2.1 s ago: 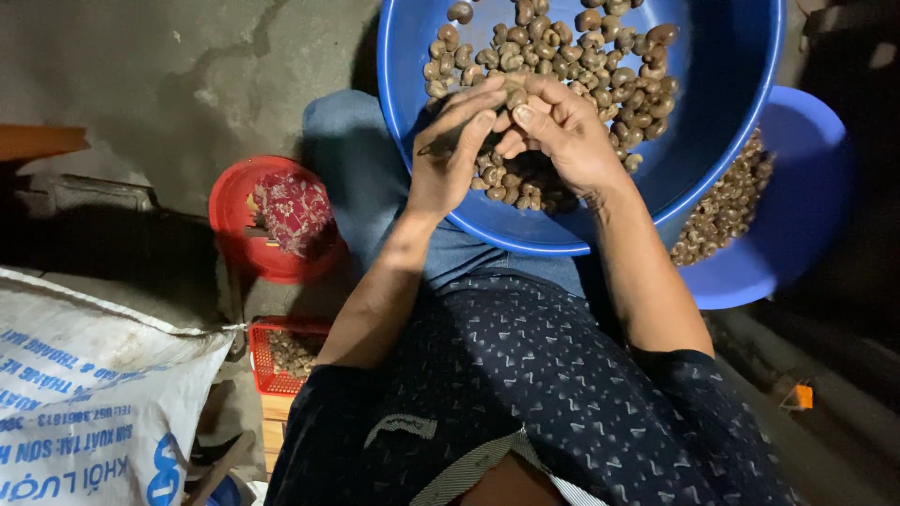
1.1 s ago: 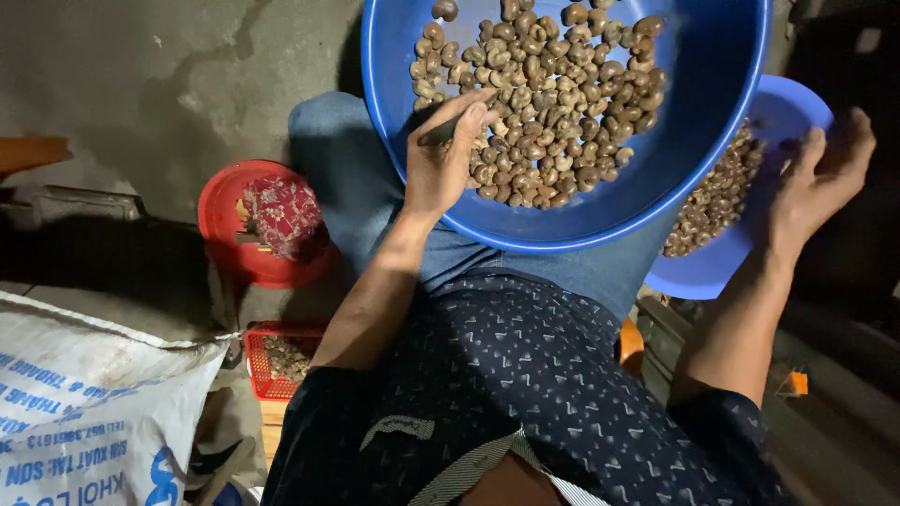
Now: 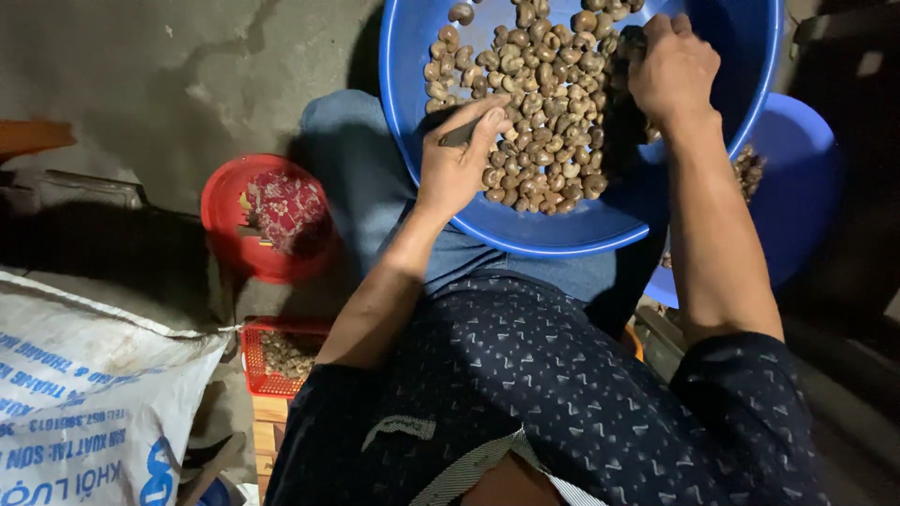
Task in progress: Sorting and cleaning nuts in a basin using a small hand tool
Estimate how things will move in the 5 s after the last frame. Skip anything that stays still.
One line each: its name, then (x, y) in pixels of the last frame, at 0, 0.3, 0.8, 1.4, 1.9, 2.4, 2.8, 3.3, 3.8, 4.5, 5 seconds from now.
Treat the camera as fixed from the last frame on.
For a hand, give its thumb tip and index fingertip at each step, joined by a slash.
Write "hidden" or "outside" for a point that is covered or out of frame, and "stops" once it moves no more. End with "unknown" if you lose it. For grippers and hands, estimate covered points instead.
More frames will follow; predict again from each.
brown cashew nut: (578, 63) (556, 70) (516, 98) (524, 100) (520, 103) (518, 96) (514, 101) (515, 96) (516, 96) (562, 83) (825, 123)
right hand: (635, 47)/(655, 33) (553, 83)/(542, 77) (519, 112)/(508, 73) (520, 114)/(512, 71) (513, 122)/(517, 72) (521, 113)/(517, 86) (521, 112)/(505, 103) (529, 106)/(506, 88) (527, 108)/(505, 80) (561, 103)/(560, 60) (814, 129)/(828, 111)

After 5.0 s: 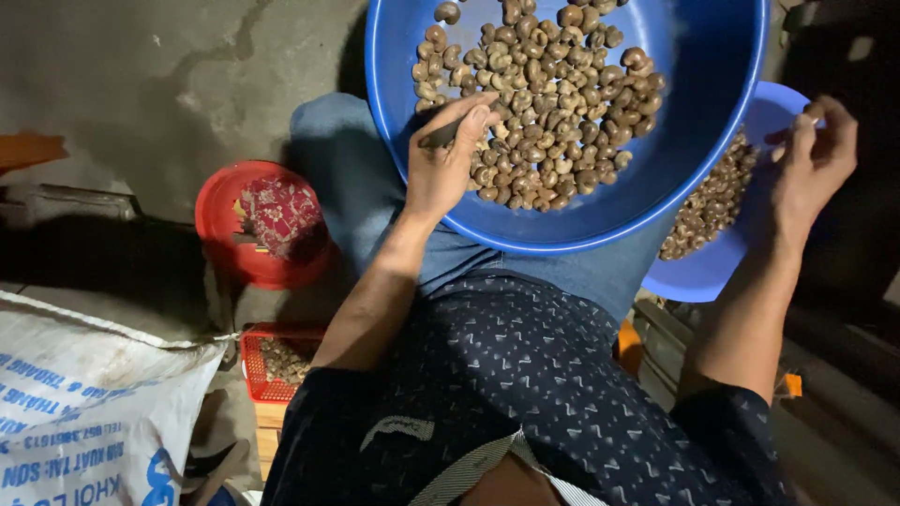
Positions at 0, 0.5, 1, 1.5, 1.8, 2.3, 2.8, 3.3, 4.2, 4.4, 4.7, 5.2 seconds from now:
small dark knife: (444, 134) (446, 134) (450, 138) (450, 131) (456, 89) (486, 83) (475, 97) (470, 100) (455, 106) (446, 116) (419, 141) (420, 138)
left hand: (483, 115)/(492, 97) (484, 117)/(494, 100) (486, 125)/(494, 107) (483, 123)/(485, 103) (478, 78)/(496, 54) (502, 85)/(518, 62) (499, 98)/(515, 77) (497, 102)/(506, 74) (482, 102)/(497, 80) (471, 108)/(490, 85) (458, 119)/(466, 106) (460, 114)/(474, 97)
right hand: (803, 119)/(817, 100) (753, 53)/(765, 20) (571, 27)/(567, 5) (586, 31)/outside (540, 39)/(535, 34) (522, 91)/(509, 71) (508, 86)/(502, 75) (490, 105)/(481, 88) (511, 107)/(513, 90) (495, 107)/(489, 73) (501, 114)/(499, 83) (501, 114)/(500, 88)

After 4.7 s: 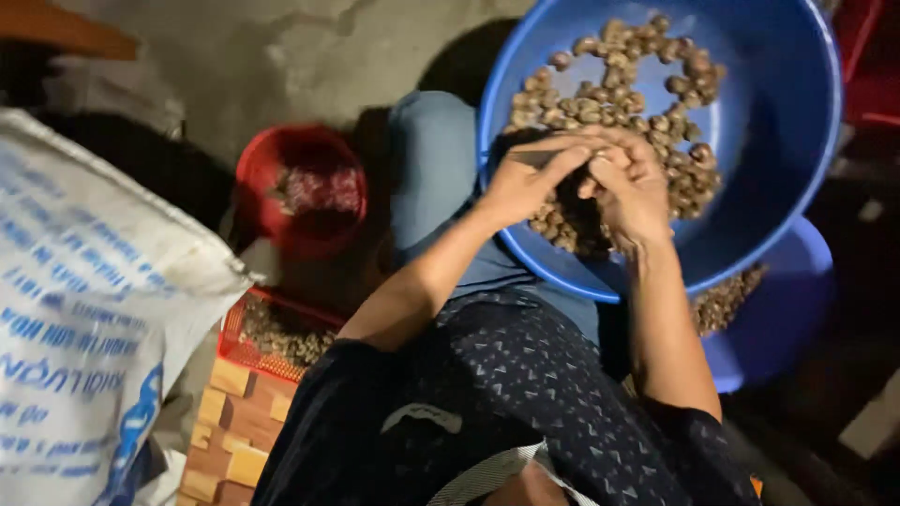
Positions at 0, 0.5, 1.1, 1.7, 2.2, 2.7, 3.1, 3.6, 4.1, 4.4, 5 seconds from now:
small dark knife: (537, 157) (543, 155) (546, 163) (548, 161) (552, 164) (555, 162) (555, 162) (550, 159) (546, 161) (539, 157) (542, 155)
brown cashew nut: (602, 153) (604, 152) (603, 158) (845, 224) hidden hidden hidden hidden hidden hidden hidden
right hand: (600, 161)/(607, 133) (608, 161)/(613, 139) (606, 166)/(607, 141) (852, 229)/(851, 222) (860, 224)/(884, 214) (630, 100)/(636, 85) (624, 114)/(638, 77) (607, 154)/(603, 144) (616, 153)/(602, 132) (619, 158)/(604, 132) (609, 161)/(605, 136)

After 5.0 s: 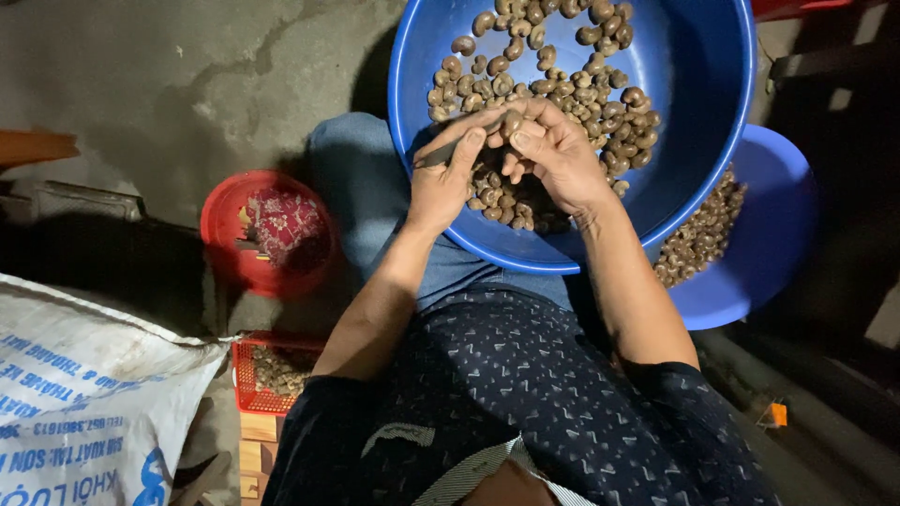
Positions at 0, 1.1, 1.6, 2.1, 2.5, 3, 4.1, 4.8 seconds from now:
small dark knife: (443, 153) (450, 152) (452, 153) (452, 153) (449, 155) (449, 154) (459, 157) (460, 148)
brown cashew nut: (512, 124) (513, 122) (513, 117) (513, 118) (512, 121) (779, 116) hidden hidden
right hand: (520, 133)/(511, 110) (515, 128)/(520, 120) (511, 126)/(509, 115) (515, 127)/(508, 113) (519, 123)/(509, 113) (776, 118)/(790, 109) (603, 120)/(614, 94) (522, 119)/(526, 103)

